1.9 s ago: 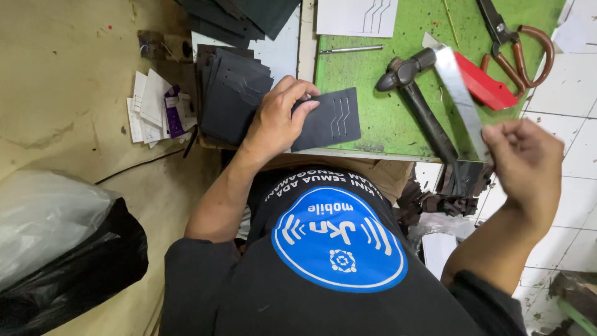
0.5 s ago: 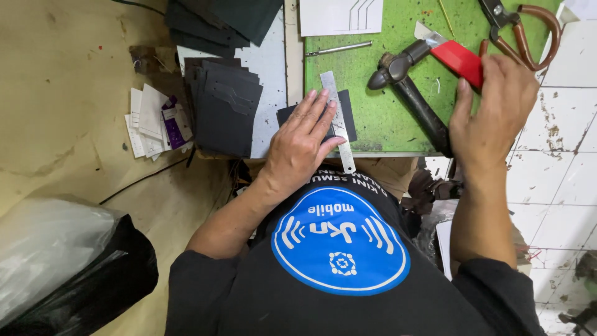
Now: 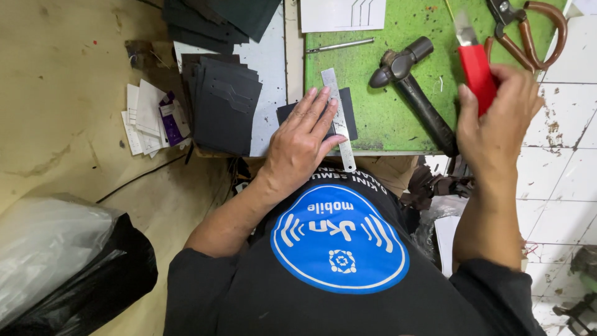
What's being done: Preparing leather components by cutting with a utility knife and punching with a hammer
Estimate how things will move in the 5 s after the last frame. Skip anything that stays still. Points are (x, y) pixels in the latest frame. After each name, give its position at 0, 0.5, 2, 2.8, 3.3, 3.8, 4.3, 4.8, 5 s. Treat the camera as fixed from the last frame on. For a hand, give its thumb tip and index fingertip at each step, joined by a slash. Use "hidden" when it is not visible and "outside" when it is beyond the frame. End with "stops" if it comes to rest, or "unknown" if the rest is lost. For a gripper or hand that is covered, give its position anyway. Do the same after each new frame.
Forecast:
red utility knife: (476, 69) (399, 149) (360, 136) (361, 137) (362, 144) (386, 156) (352, 167) (353, 165) (357, 166)
left hand: (345, 139)/(337, 101) (346, 136)/(338, 103) (345, 134)/(339, 106) (345, 135)/(340, 105) (344, 135)/(339, 106) (345, 138)/(339, 109) (331, 140)/(327, 109) (336, 140)/(330, 106) (337, 139)/(329, 105)
right hand: (464, 85)/(489, 72) (391, 172)/(410, 138) (358, 163)/(361, 126) (361, 172)/(359, 135) (362, 178)/(359, 143) (369, 174)/(383, 146) (334, 172)/(340, 151) (336, 170)/(344, 149) (338, 170)/(346, 150)

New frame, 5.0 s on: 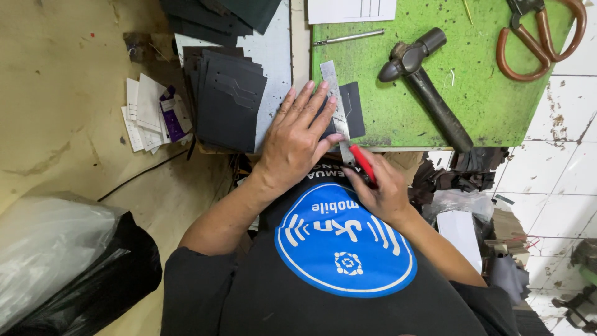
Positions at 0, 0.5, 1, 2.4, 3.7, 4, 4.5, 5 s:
red utility knife: (363, 163) (371, 144) (378, 148) (377, 147) (363, 134) (361, 133) (361, 137) (363, 145)
right hand: (344, 168)/(353, 148) (365, 168)/(376, 133) (374, 170)/(385, 134) (370, 169)/(380, 134) (360, 161)/(366, 123) (358, 160)/(362, 122) (361, 169)/(361, 130) (360, 174)/(359, 136)

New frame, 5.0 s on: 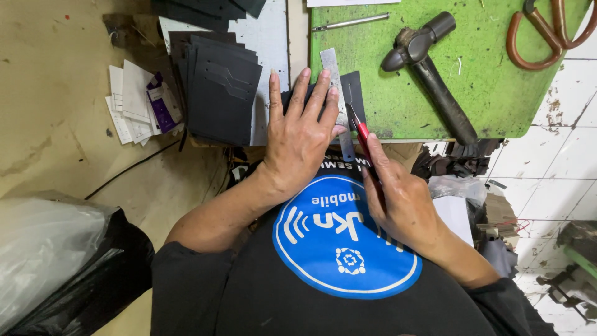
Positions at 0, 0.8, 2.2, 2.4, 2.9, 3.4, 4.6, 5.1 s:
steel ruler: (339, 105) (328, 113) (330, 112) (330, 112) (330, 112) (330, 112) (330, 112) (345, 108)
red utility knife: (366, 140) (390, 149) (358, 136) (358, 135) (359, 135) (354, 131) (360, 145) (387, 138)
left hand: (345, 127)/(337, 93) (337, 136)/(330, 96) (339, 132)/(331, 92) (339, 132)/(330, 94) (338, 132)/(331, 93) (338, 131)/(329, 93) (337, 133)/(329, 95) (304, 89)/(308, 74)
right hand: (362, 170)/(362, 131) (379, 169)/(396, 136) (352, 162)/(359, 125) (351, 160)/(357, 124) (352, 160)/(359, 123) (353, 161)/(355, 122) (361, 175)/(360, 136) (357, 147)/(372, 140)

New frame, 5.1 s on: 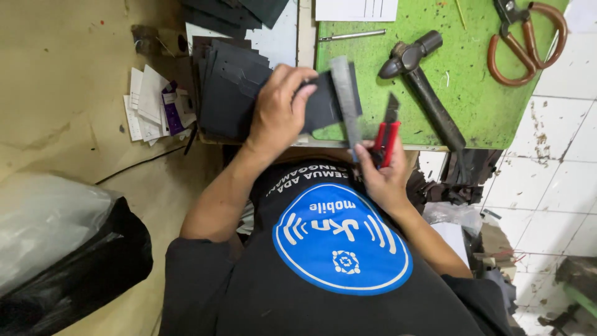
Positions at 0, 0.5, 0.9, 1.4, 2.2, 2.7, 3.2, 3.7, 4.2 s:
steel ruler: (348, 107) (341, 117) stops
red utility knife: (385, 138) (376, 139) (377, 138) (387, 136) (367, 128) (364, 124) (360, 121) (363, 131) (365, 136)
left hand: (312, 88)/(316, 75) (344, 125)/(337, 93) (347, 122)/(339, 93) stops
right hand: (357, 146)/(371, 139) (348, 152)/(355, 144) (351, 150)/(357, 142) (374, 154)/(392, 123) (361, 153)/(369, 119) (358, 151)/(363, 118) (360, 155)/(360, 117) (363, 165)/(362, 127) (362, 166)/(363, 130)

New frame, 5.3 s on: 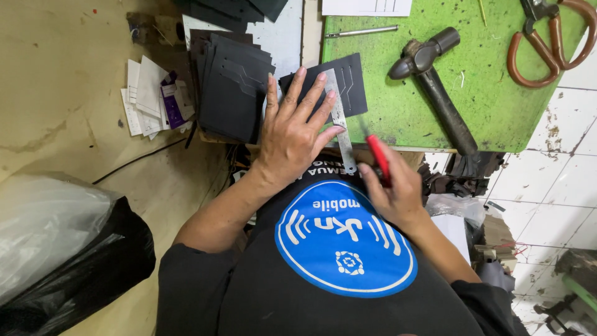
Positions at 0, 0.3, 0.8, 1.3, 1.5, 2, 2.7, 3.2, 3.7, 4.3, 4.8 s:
red utility knife: (378, 157) (381, 141) (363, 138) (359, 134) (359, 131) (362, 142) (370, 159) (351, 166) stops
left hand: (346, 125)/(336, 93) (347, 124)/(336, 93) (345, 125)/(334, 93) (344, 125)/(333, 94) (344, 123)/(334, 93) (343, 129)/(335, 94) (336, 139)/(329, 100) stops
right hand: (361, 166)/(371, 142) (373, 165)/(387, 132) (359, 162)/(366, 127) (361, 164)/(362, 128) (360, 165)/(360, 128) (363, 179)/(369, 141) (345, 177)/(366, 144) (337, 177)/(345, 149) stops

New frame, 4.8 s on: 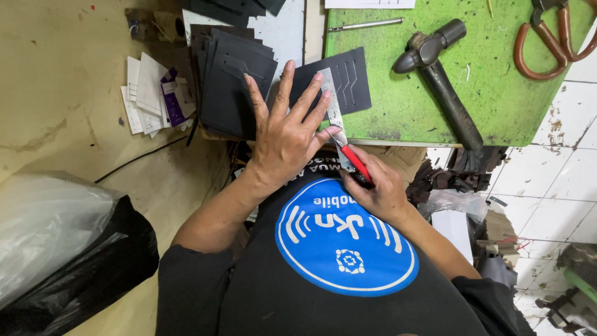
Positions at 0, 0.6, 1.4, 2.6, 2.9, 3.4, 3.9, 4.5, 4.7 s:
black leather card-slot panel: (329, 84) (329, 84) (329, 84) (329, 84) (329, 84) (335, 103) (390, 119) (418, 123) (416, 119)
steel ruler: (336, 119) (336, 119) (335, 121) (335, 121) (335, 121) (366, 106) (495, 45) (533, 50) (533, 50)
red utility knife: (355, 161) (384, 143) (360, 136) (357, 142) (359, 146) (394, 137) (487, 64) (524, 73) (524, 73)
left hand: (341, 131)/(330, 95) (339, 131)/(331, 96) (339, 132)/(330, 97) (339, 129)/(330, 97) (339, 130)/(331, 98) (327, 116)/(317, 58) (386, 111)/(394, 97) (407, 135)/(408, 94) (409, 132)/(424, 104)
right hand: (341, 174)/(350, 146) (375, 168)/(393, 133) (357, 166)/(368, 131) (360, 179)/(364, 139) (358, 180)/(363, 142) (374, 152)/(404, 121) (463, 90)/(498, 54) (423, 105)/(433, 79) (423, 109)/(425, 94)

